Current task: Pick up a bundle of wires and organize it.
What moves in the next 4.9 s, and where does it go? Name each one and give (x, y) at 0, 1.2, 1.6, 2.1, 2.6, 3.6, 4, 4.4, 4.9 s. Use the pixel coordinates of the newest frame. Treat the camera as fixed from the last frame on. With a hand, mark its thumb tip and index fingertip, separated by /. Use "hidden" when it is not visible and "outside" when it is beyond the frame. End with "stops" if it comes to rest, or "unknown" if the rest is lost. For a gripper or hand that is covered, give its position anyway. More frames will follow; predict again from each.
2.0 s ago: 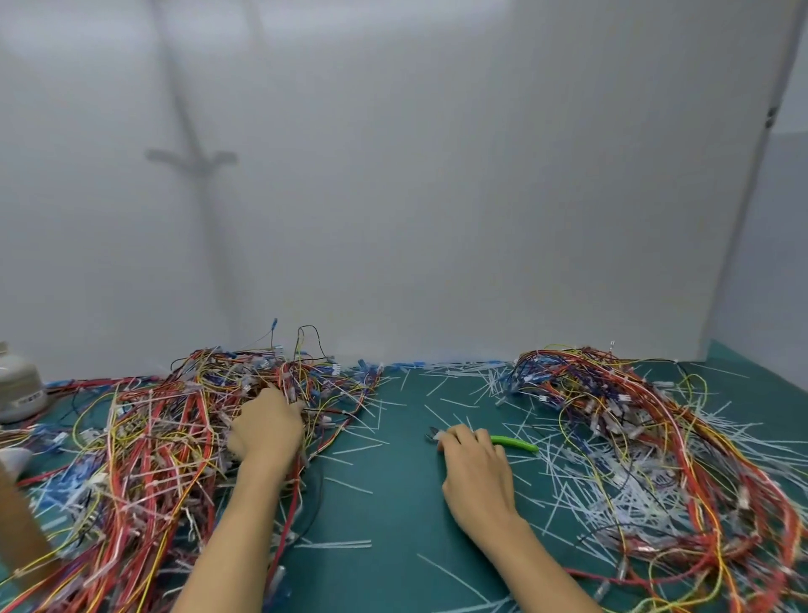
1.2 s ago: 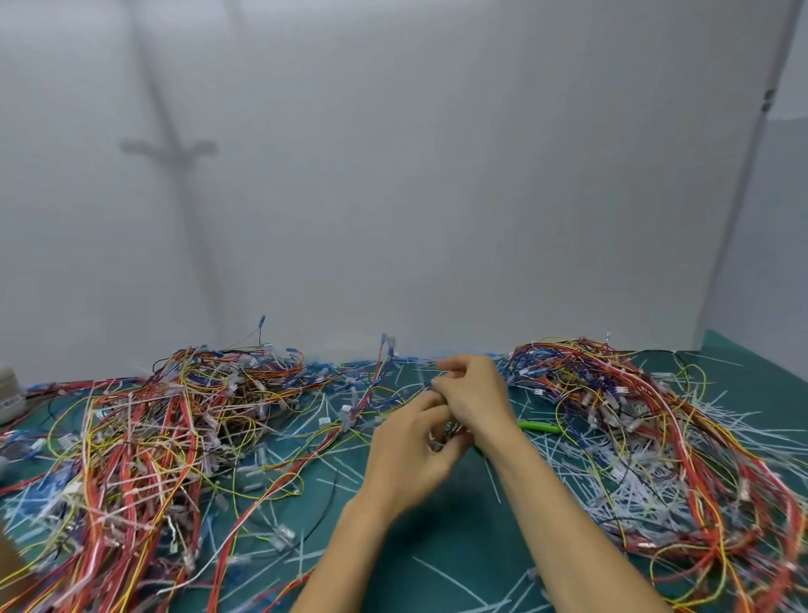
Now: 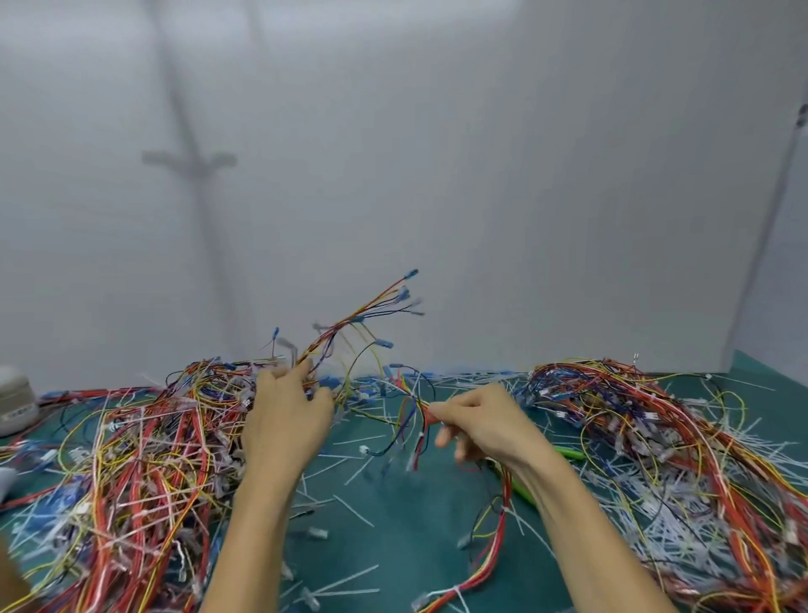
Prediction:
multicolored wire bundle with zip ties: (486, 468) (453, 420) (446, 413) (473, 410) (468, 436) (488, 421) (483, 401) (478, 399) (483, 390)
multicolored wire bundle with zip ties: (303, 379) (373, 446) (386, 440) (288, 398) (349, 399) (311, 391) (335, 400) (320, 404) (313, 406)
left hand: (318, 389)/(308, 353) (353, 427)/(359, 401) (385, 396)/(404, 395) (274, 350)/(282, 357) (333, 342)/(348, 339) (278, 317)/(292, 311) (318, 325)/(330, 334) (315, 324)/(328, 333) (303, 334)/(316, 341)
right hand: (426, 404)/(425, 427) (434, 351)/(421, 359) (428, 353)/(414, 360) (461, 335)/(445, 340) (426, 342)/(447, 393) (457, 338)/(459, 371) (473, 316)/(464, 345) (463, 318)/(457, 344) (481, 313)/(469, 339)

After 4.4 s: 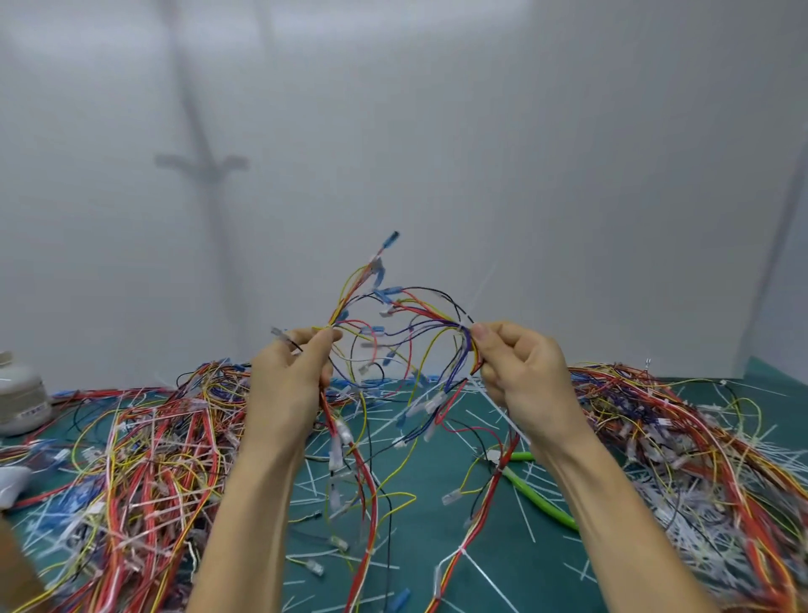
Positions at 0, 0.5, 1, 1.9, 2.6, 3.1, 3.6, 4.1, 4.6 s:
multicolored wire bundle with zip ties: (490, 404) (495, 395) (495, 400) (486, 403) (535, 371) (556, 361) (552, 354) (559, 356) (543, 367)
multicolored wire bundle with zip ties: (331, 407) (324, 409) (318, 391) (330, 398) (275, 454) (280, 447) (332, 456) (368, 481) (374, 445)
left hand: (326, 327)/(339, 336) (314, 337)/(327, 344) (292, 301)/(316, 309) (327, 310)/(358, 303) (238, 380)/(251, 390) (264, 375)/(264, 386) (456, 485)/(454, 464) (422, 484)/(420, 487) (383, 397)/(386, 401)
right hand: (475, 322)/(469, 349) (493, 317)/(481, 344) (479, 322)/(479, 353) (471, 319)/(472, 347) (557, 299)/(536, 317) (572, 292)/(555, 298) (566, 287)/(549, 292) (580, 288)/(563, 288) (559, 299)/(540, 307)

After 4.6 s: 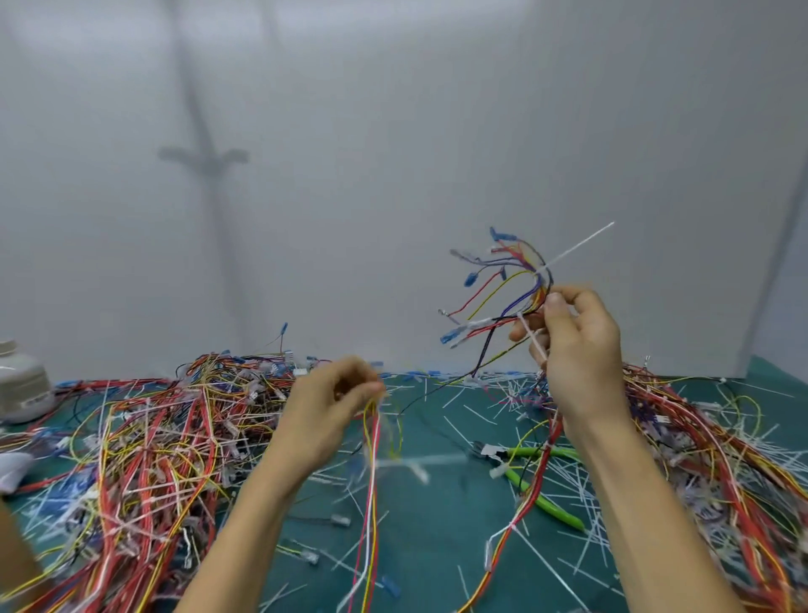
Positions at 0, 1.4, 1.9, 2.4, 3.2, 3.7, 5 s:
multicolored wire bundle with zip ties: (538, 360) (576, 333) (582, 326) (584, 317) (596, 317) (598, 316) (627, 310)
multicolored wire bundle with zip ties: (369, 436) (363, 416) (318, 413) (334, 366) (353, 417) (355, 415) (230, 428)
left hand: (378, 389)/(382, 393) (361, 379)/(369, 362) (295, 338)/(316, 349) (330, 280)/(333, 275) (347, 377)/(336, 325) (362, 380)/(350, 327) (203, 409)/(207, 382)
right hand: (555, 292)/(536, 299) (580, 289)/(584, 289) (597, 291)/(596, 285) (598, 284)/(596, 282) (618, 285)/(618, 283) (625, 280)/(625, 278) (649, 263)/(658, 260)

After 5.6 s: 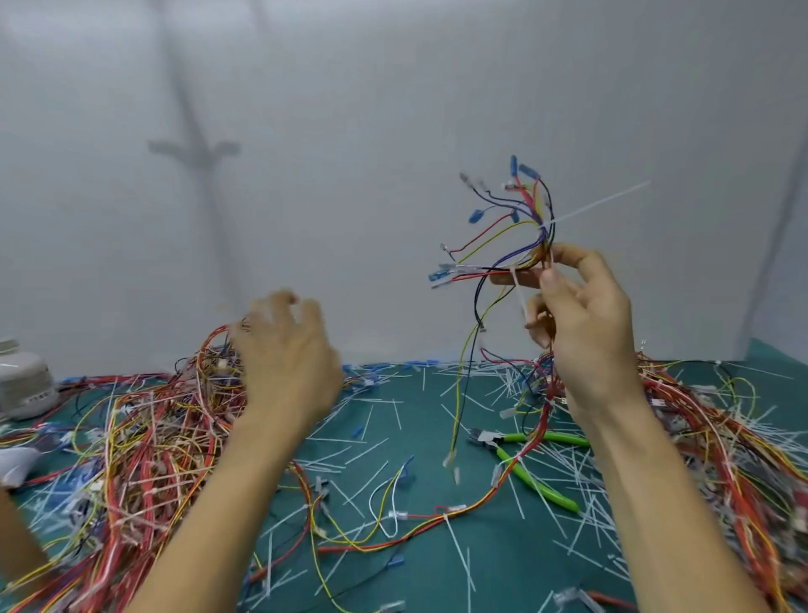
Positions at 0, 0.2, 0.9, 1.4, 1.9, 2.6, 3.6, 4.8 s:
multicolored wire bundle with zip ties: (538, 316) (509, 318) (481, 338) (500, 332) (522, 313) (532, 312) (508, 306) (437, 328)
left hand: (321, 348)/(313, 322) (438, 290)/(466, 309) (474, 320)/(453, 303) (443, 297)/(448, 304) (457, 313)/(466, 336) (428, 297)/(460, 304) (437, 279)/(458, 288) (384, 270)/(400, 284)
right hand: (545, 268)/(537, 255) (504, 288)/(497, 266) (469, 292)/(467, 313) (495, 280)/(492, 280) (532, 264)/(515, 265) (551, 259)/(532, 260) (535, 260)/(518, 257) (432, 339)/(416, 339)

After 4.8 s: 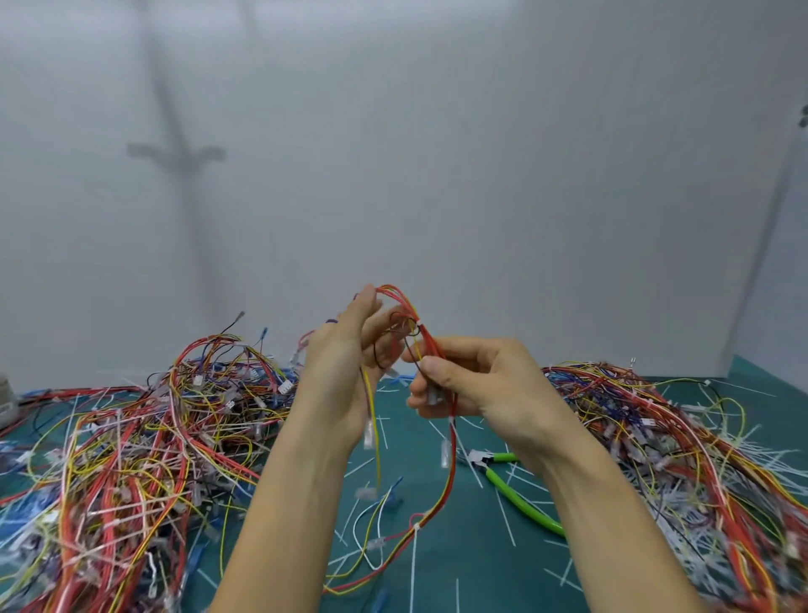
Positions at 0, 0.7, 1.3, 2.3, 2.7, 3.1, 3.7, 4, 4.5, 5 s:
multicolored wire bundle with zip ties: (427, 348) (450, 346) (461, 341) (446, 341) (490, 327) (453, 340) (461, 351) (430, 353) (372, 430) (353, 391)
left hand: (372, 285)/(389, 300) (423, 341)/(420, 391) (479, 371)/(476, 374) (371, 349)/(378, 387) (375, 422)/(371, 409) (269, 427)/(283, 433) (412, 351)/(411, 443) (430, 373)/(453, 431) (354, 350)/(355, 346) (289, 329)/(282, 335)
right hand: (422, 360)/(405, 359) (449, 336)/(437, 328) (472, 306)/(449, 295) (494, 312)/(489, 314) (528, 276)/(523, 282) (497, 294)/(491, 297) (485, 305)/(484, 306) (454, 328)/(453, 328) (480, 454)/(464, 436) (466, 429)/(477, 450)

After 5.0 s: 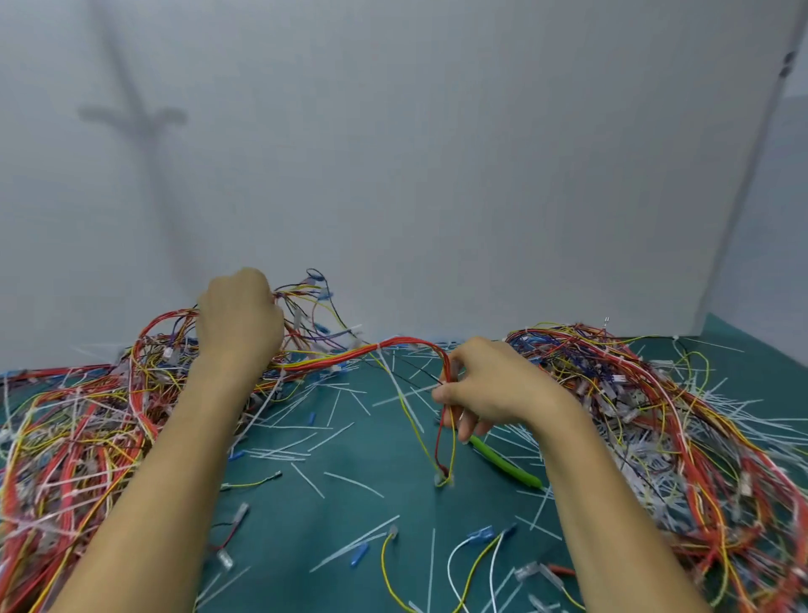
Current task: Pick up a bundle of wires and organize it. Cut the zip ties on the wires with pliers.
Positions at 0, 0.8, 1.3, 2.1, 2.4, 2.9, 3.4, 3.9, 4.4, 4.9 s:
green-handled cutting pliers: (492, 452) (492, 452) (492, 452) (470, 439) (460, 409) (484, 302) (479, 291) (481, 293) (440, 285) (415, 330)
multicolored wire bundle with zip ties: (328, 356) (290, 333) (297, 371) (290, 384) (293, 383) (288, 359) (288, 380) (314, 379) (351, 352) (372, 339)
left hand: (261, 297)/(254, 304) (265, 293)/(269, 252) (270, 341)/(277, 305) (272, 290)/(292, 326) (275, 291)/(290, 312) (261, 274)/(288, 301) (277, 276)/(301, 291) (314, 276)/(340, 290) (335, 273)/(370, 264) (358, 275)/(365, 276)
right hand: (440, 389)/(451, 409) (401, 403)/(441, 382) (535, 433)/(533, 357) (476, 406)/(485, 405) (457, 383)/(472, 392) (512, 303)/(511, 295) (523, 291)/(497, 293) (460, 281)/(465, 291) (415, 277)/(411, 297) (398, 281)/(398, 344)

